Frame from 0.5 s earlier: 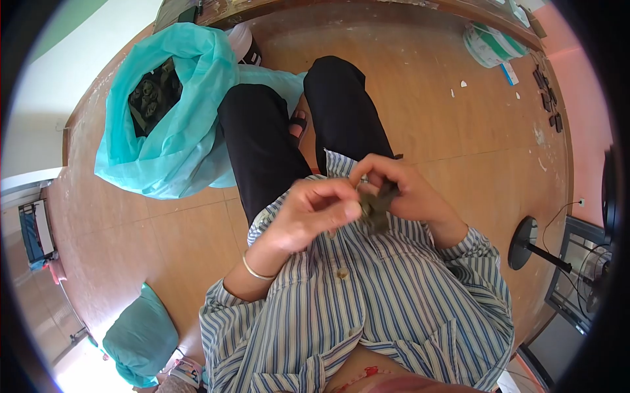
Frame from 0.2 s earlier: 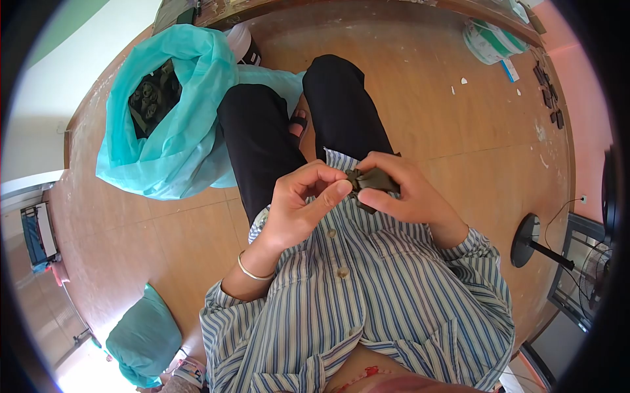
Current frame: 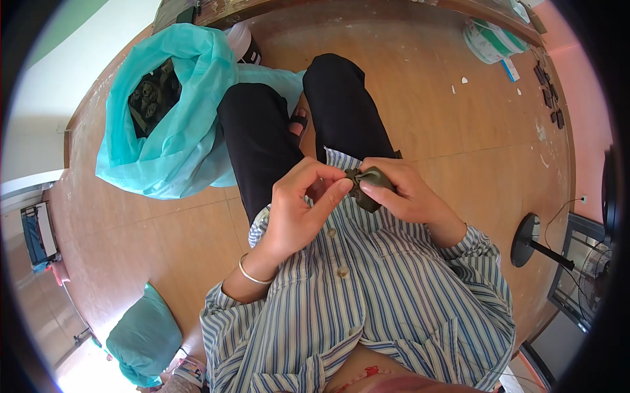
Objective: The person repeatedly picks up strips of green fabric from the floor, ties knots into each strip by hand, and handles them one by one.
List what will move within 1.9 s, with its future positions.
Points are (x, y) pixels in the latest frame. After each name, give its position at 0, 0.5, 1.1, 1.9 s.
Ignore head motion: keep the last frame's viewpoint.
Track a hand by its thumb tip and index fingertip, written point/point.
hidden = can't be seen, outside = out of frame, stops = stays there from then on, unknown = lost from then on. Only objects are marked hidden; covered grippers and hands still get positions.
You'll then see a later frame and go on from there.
dark green fabric strip: (366, 186) (359, 196) (364, 176) (357, 164)
right hand: (366, 192)/(362, 186) (360, 205)/(355, 196) (371, 178)/(367, 168) (361, 174)/(360, 167)

